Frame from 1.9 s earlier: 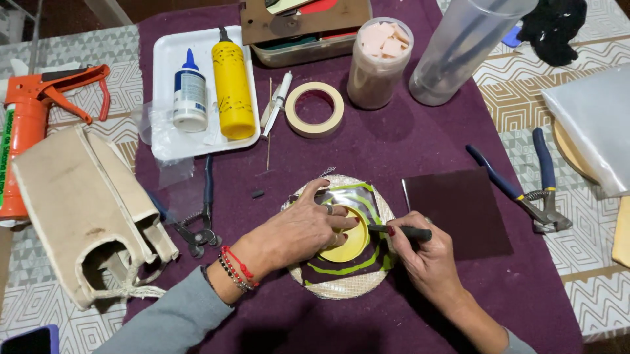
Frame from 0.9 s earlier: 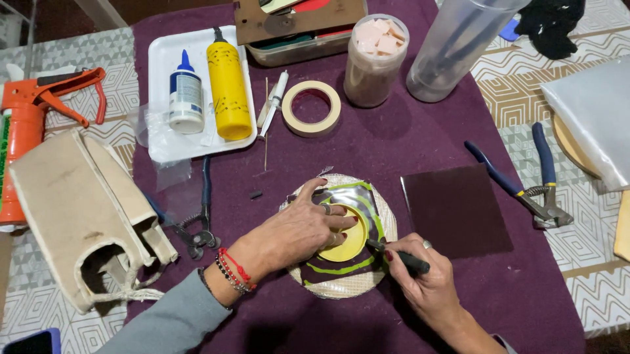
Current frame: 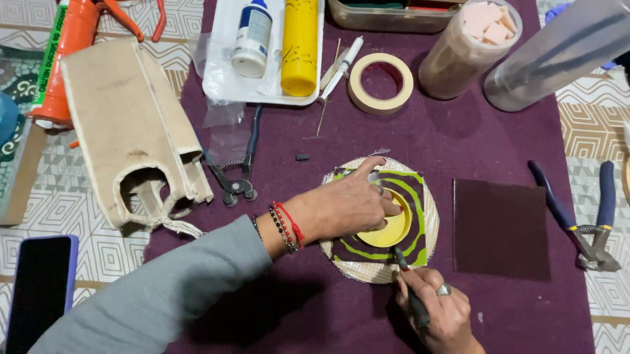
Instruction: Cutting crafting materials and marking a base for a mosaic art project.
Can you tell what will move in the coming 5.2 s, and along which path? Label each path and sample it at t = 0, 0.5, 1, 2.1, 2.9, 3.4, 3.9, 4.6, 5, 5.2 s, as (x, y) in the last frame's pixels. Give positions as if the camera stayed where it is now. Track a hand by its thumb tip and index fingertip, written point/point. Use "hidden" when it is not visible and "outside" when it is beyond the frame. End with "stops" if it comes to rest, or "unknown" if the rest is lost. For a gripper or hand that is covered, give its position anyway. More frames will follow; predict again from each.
black marker pen: (411, 288) (397, 292) (373, 285) (350, 272) (396, 285) (446, 257) (458, 225) (463, 201) (461, 186) (452, 178)
left hand: (376, 220)/(369, 224) (377, 215)/(367, 219) (376, 214)/(370, 216) (375, 212)/(373, 212) (374, 215)/(364, 221) (375, 220)/(372, 227) (376, 224)/(377, 230) (391, 230)/(387, 231) stops
right hand: (403, 281)/(406, 272) (389, 285)/(393, 277) (366, 280)/(369, 270) (344, 267)/(347, 251) (387, 284)/(388, 273) (436, 258)/(430, 252) (452, 221)/(444, 230) (454, 199)/(450, 213) (451, 185)/(447, 197) (444, 178)/(440, 190)

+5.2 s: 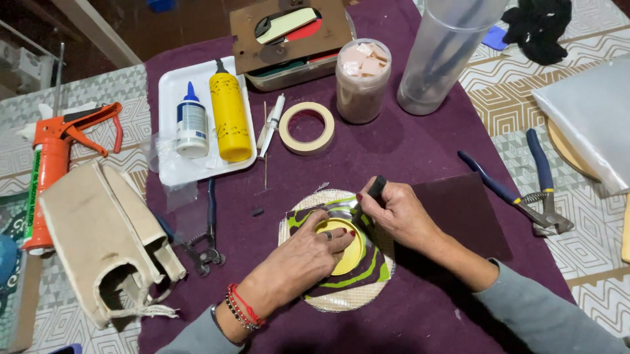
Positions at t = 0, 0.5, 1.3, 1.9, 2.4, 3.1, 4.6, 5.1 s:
black marker pen: (370, 196) (352, 191) (309, 194) (312, 191) (311, 198) (315, 193) (285, 231) (285, 216)
left hand: (330, 259)/(331, 257) (346, 283)/(327, 267) (339, 268)/(323, 269) (336, 263)/(334, 257) (338, 261)/(329, 251) (348, 259)/(343, 247) (361, 278)/(361, 287) (357, 270)/(355, 270)
right hand: (363, 198)/(364, 209) (341, 194)/(347, 204) (300, 203)/(317, 209) (303, 204)/(311, 208) (303, 209)/(313, 213) (308, 204)/(313, 207) (285, 240)/(285, 237) (281, 228)/(285, 228)

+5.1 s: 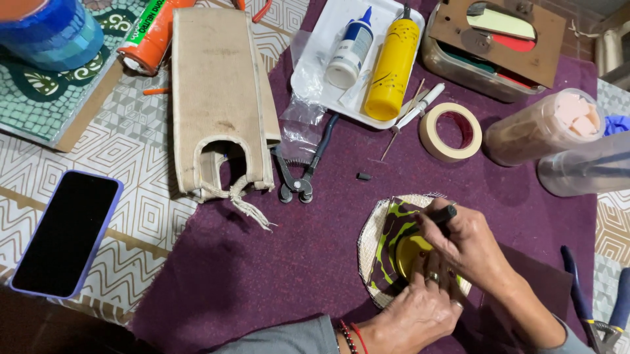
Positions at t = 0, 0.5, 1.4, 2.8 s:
black marker pen: (437, 217) (480, 217) (529, 274) (517, 331)
left hand: (443, 305)/(440, 303) (454, 301)/(452, 284) (447, 309)/(451, 292) (446, 306)/(471, 283)
right hand: (424, 225)/(426, 228) (462, 218)/(461, 229) (524, 268)/(514, 275) (504, 320)/(501, 318)

